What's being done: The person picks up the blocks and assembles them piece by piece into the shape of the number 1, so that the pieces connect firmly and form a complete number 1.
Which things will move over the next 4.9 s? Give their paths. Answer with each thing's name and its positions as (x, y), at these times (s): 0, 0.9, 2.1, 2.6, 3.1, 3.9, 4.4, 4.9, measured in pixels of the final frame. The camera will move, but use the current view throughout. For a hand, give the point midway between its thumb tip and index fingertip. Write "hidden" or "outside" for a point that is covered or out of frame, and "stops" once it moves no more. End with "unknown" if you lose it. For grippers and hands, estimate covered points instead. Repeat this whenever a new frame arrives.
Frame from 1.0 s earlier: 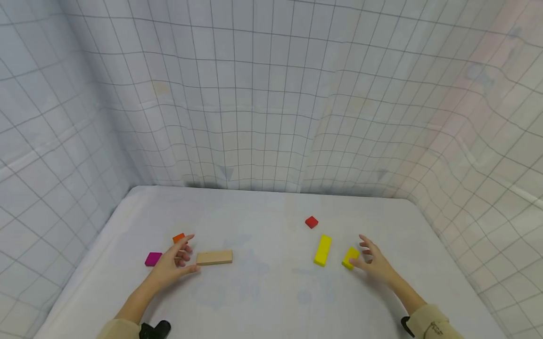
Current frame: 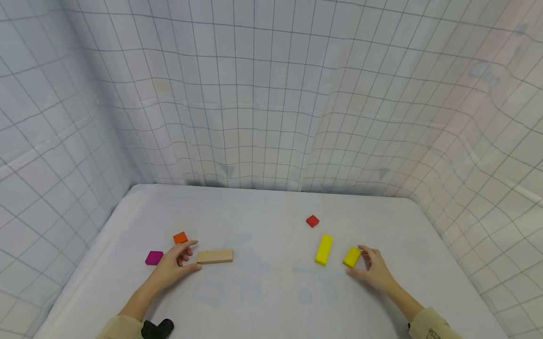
long plain wooden block: (216, 256) (216, 257) (215, 247) (230, 247) (249, 258) (262, 270) (265, 273) (266, 275)
left hand: (191, 254) (194, 258) (196, 247) (211, 247) (229, 256) (243, 268) (245, 271) (246, 274)

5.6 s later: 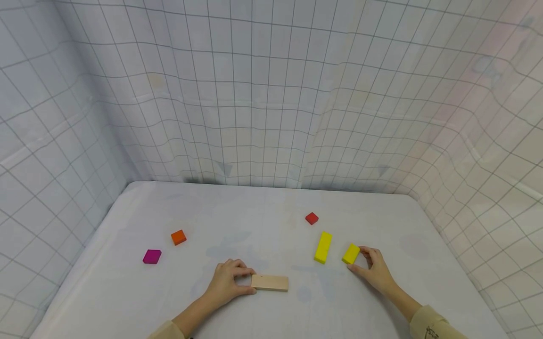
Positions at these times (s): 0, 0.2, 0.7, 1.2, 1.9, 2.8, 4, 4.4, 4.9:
short yellow block: (351, 254) (351, 254) (351, 254) (352, 252) (331, 233) (287, 242) (277, 258) stops
right hand: (345, 256) (345, 256) (345, 256) (346, 254) (325, 235) (281, 242) (271, 259) (273, 252) (270, 254)

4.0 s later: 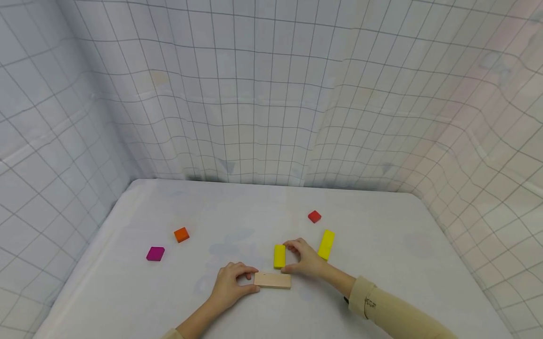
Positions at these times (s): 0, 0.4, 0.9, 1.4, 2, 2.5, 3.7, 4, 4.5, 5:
right hand: (273, 257) (276, 250) (272, 252) (270, 255) (269, 256) (269, 256) (300, 231) (310, 233) (320, 236) (322, 243)

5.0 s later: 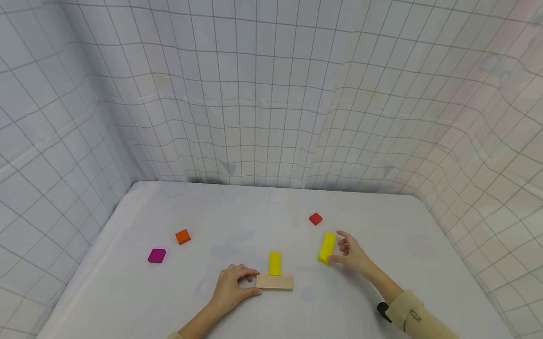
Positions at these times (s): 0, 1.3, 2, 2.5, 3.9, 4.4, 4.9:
long yellow block: (327, 248) (327, 247) (326, 247) (324, 246) (287, 227) (278, 229) (277, 233)
right hand: (323, 244) (320, 248) (320, 248) (318, 246) (281, 227) (272, 228) (271, 233)

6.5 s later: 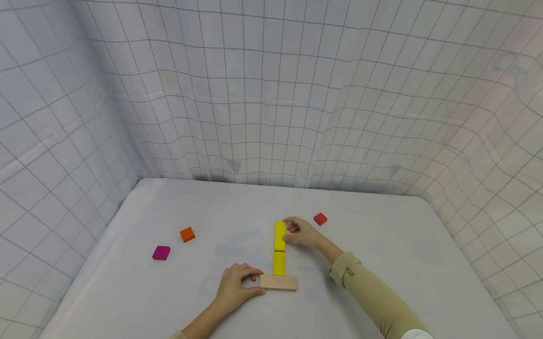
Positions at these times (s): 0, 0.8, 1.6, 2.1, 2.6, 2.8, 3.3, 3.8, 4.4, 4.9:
right hand: (274, 230) (273, 231) (283, 218) (304, 207) (312, 212) (313, 213) (311, 216) stops

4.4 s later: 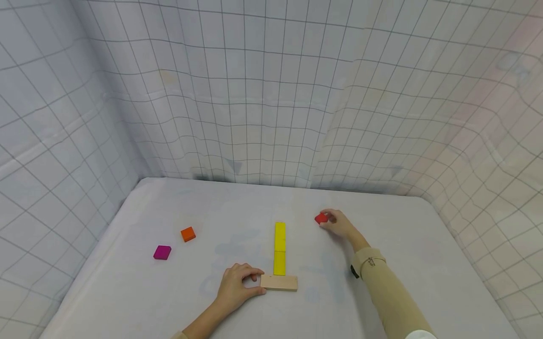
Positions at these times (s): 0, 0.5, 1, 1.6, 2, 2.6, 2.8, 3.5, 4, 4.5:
small red square block: (322, 218) (320, 217) (310, 214) (295, 214) (293, 216) (292, 217) (292, 217) (289, 216) (283, 216) (282, 217)
right hand: (312, 218) (312, 216) (302, 213) (286, 213) (284, 216) (285, 215) (284, 214) (282, 214) (276, 214) (276, 216)

